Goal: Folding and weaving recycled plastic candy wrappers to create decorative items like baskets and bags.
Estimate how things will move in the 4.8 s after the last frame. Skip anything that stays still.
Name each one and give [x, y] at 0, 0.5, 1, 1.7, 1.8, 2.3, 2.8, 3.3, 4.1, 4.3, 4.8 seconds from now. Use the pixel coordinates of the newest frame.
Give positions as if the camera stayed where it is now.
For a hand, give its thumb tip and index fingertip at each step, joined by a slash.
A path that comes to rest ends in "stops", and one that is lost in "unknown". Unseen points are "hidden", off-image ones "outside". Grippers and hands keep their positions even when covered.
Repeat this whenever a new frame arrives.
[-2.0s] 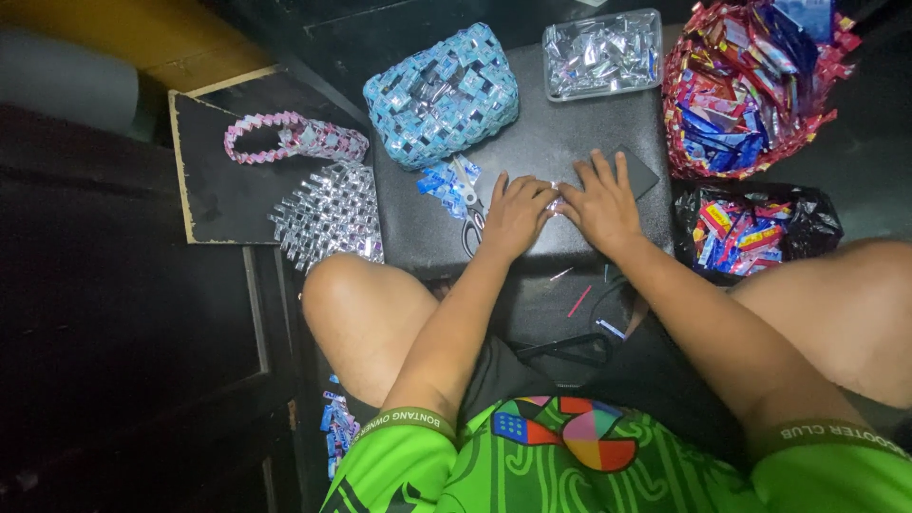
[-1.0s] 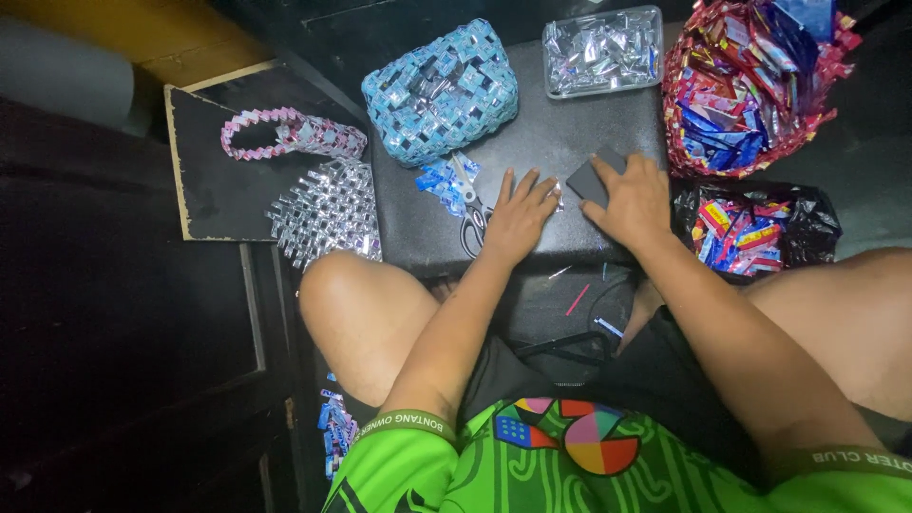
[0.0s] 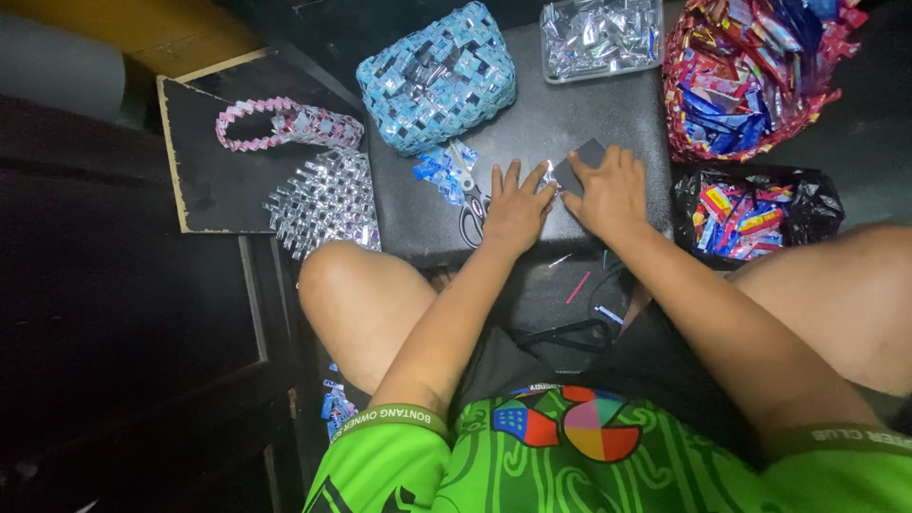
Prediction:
silver and blue foil wrapper: [549, 177] [546, 176] [547, 176] [546, 178] [547, 180] [558, 186] [551, 181] [545, 175] [548, 153] [566, 172] [568, 162]
flat dark gray square block: [583, 170] [584, 188] [580, 170] [576, 160] [576, 153] [591, 149] [594, 146] [594, 146] [594, 146] [594, 146] hidden
left hand: [548, 206]/[552, 187] [536, 200]/[546, 187] [544, 210]/[552, 189] [537, 211]/[555, 187] [536, 212]/[555, 189] [537, 196]/[551, 189] [543, 199]/[541, 173] [536, 190]/[534, 170] [551, 170]/[544, 165] [545, 175]/[544, 162] [547, 165]/[542, 150]
right hand: [567, 192]/[573, 157] [572, 213]/[576, 178] [566, 191]/[572, 159] [556, 178]/[569, 145] [556, 171]/[569, 136] [579, 171]/[586, 130] [564, 188]/[576, 184] [561, 180]/[567, 171] [572, 169]/[563, 158] [584, 173]/[575, 164] [592, 163]/[587, 139]

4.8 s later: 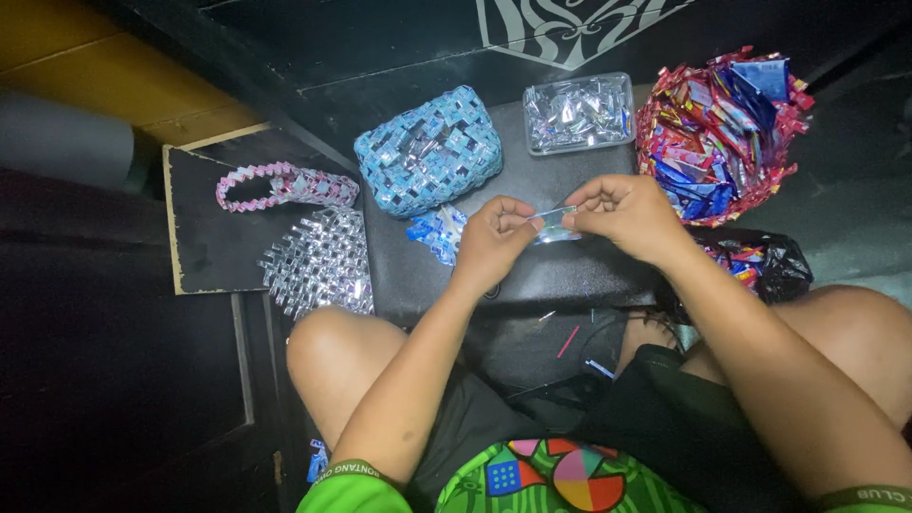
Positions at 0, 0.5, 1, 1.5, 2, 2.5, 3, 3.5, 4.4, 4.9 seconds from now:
right hand: [576, 226]/[570, 205] [581, 216]/[572, 202] [582, 219]/[575, 207] [580, 223]/[578, 211] [585, 223]/[571, 204] [576, 225]/[566, 209] [576, 225]/[565, 211] [577, 229]/[567, 210] [565, 230]/[558, 229] [566, 233]/[560, 229]

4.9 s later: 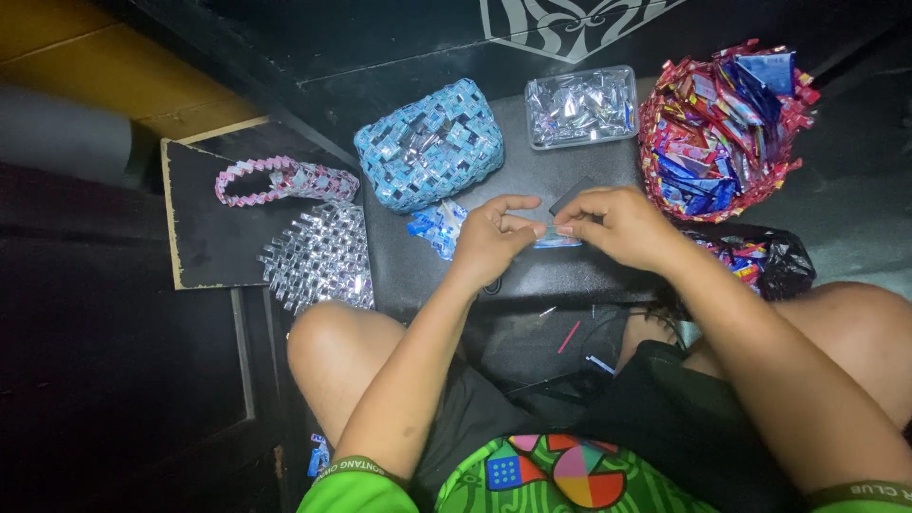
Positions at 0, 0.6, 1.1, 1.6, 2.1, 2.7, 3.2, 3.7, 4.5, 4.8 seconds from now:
silver and blue foil wrapper: [554, 235] [553, 230] [553, 232] [544, 233] [534, 243] [539, 244] [541, 242] stops
left hand: [536, 234]/[536, 206] [535, 226]/[540, 219] [535, 228]/[539, 225] [526, 224]/[531, 225] [520, 228]/[531, 223] [530, 227]/[536, 227] [534, 228]/[531, 231] [544, 241]/[535, 225] [549, 245]/[537, 225] [550, 247]/[538, 227]
right hand: [568, 229]/[561, 225] [565, 226]/[558, 220] [567, 227]/[561, 220] [564, 229]/[555, 224] [556, 247]/[546, 241] [557, 257]/[558, 262] [567, 270]/[553, 250] [579, 265]/[558, 245] [572, 227]/[578, 195] [577, 235]/[586, 189]

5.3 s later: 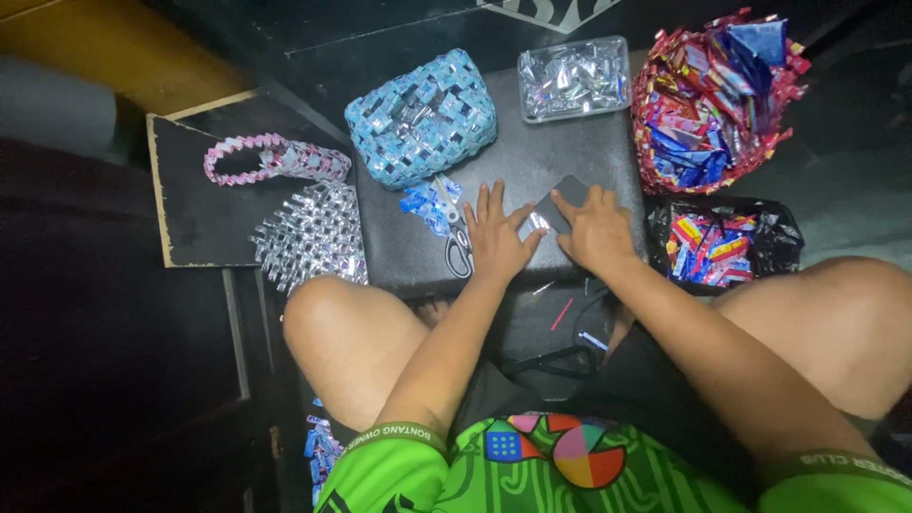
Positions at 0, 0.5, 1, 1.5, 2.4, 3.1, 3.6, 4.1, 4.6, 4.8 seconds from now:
silver and blue foil wrapper: [539, 222] [535, 221] [533, 219] [534, 220] [536, 186] [544, 171] [551, 165] [555, 167] [560, 189] [562, 189]
flat dark gray square block: [564, 205] [568, 211] [567, 216] [575, 230] hidden hidden hidden hidden hidden hidden
left hand: [544, 229]/[531, 208] [545, 232]/[533, 206] [543, 232]/[531, 206] [542, 236]/[530, 205] [527, 181]/[523, 169] [532, 168]/[527, 158] [537, 166]/[526, 160] [543, 173]/[531, 165] [550, 196]/[535, 181] [543, 197]/[530, 185]
right hand: [565, 235]/[558, 196] [565, 243]/[562, 201] [563, 248]/[561, 206] [580, 263]/[567, 224] [557, 198]/[550, 180] [574, 167]/[564, 170] [559, 179]/[557, 170] [569, 159]/[562, 154] [571, 178]/[564, 180] [575, 177]/[568, 175]

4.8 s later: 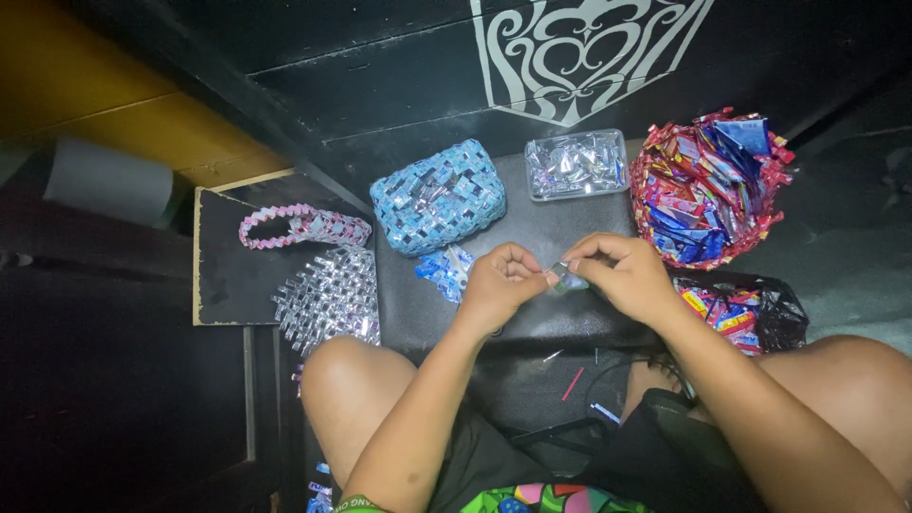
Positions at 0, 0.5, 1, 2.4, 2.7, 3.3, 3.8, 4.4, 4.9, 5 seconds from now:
silver and blue foil wrapper: [566, 278] [571, 279] [555, 264] [571, 276] [567, 289] [547, 281] [566, 297] [561, 301] [563, 278] [565, 275]
left hand: [548, 284]/[535, 273] [549, 286]/[533, 278] [535, 259]/[531, 254] [555, 269]/[557, 277] [552, 271]/[552, 275] [538, 263]/[536, 268] [539, 307]/[545, 302] [534, 307]/[545, 306] [555, 302]/[561, 293] [559, 301]/[562, 293]
right hand: [577, 268]/[571, 266] [578, 262]/[570, 265] [577, 265]/[567, 251] [583, 268]/[566, 237] [586, 272]/[560, 239] [571, 275]/[558, 253] [593, 292]/[575, 265] [581, 305]/[571, 271] [582, 270]/[575, 251] [586, 261]/[577, 251]

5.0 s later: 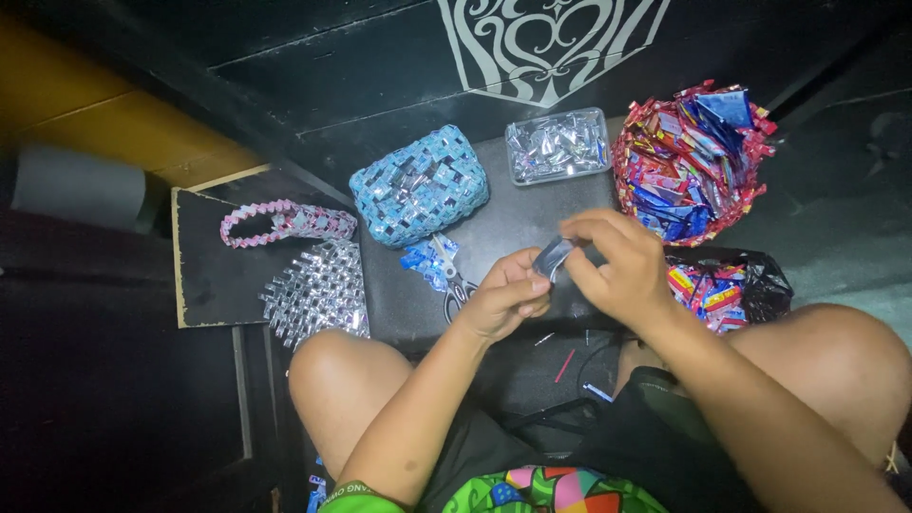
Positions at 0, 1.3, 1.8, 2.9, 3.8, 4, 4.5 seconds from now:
silver and blue foil wrapper: [551, 258] [535, 256] [531, 253] [553, 257] [554, 266] [556, 268] [539, 249]
left hand: [547, 284]/[550, 276] [522, 264]/[520, 273] [515, 260]/[516, 275] [562, 282]/[553, 275] [564, 299]/[544, 292] [564, 302]/[547, 296] [535, 253]/[522, 251]
right hand: [573, 243]/[563, 233] [559, 240]/[545, 234] [544, 248]/[546, 242] [565, 238]/[563, 237] [564, 246]/[564, 251] [568, 247]/[564, 251] [558, 261]/[552, 232]

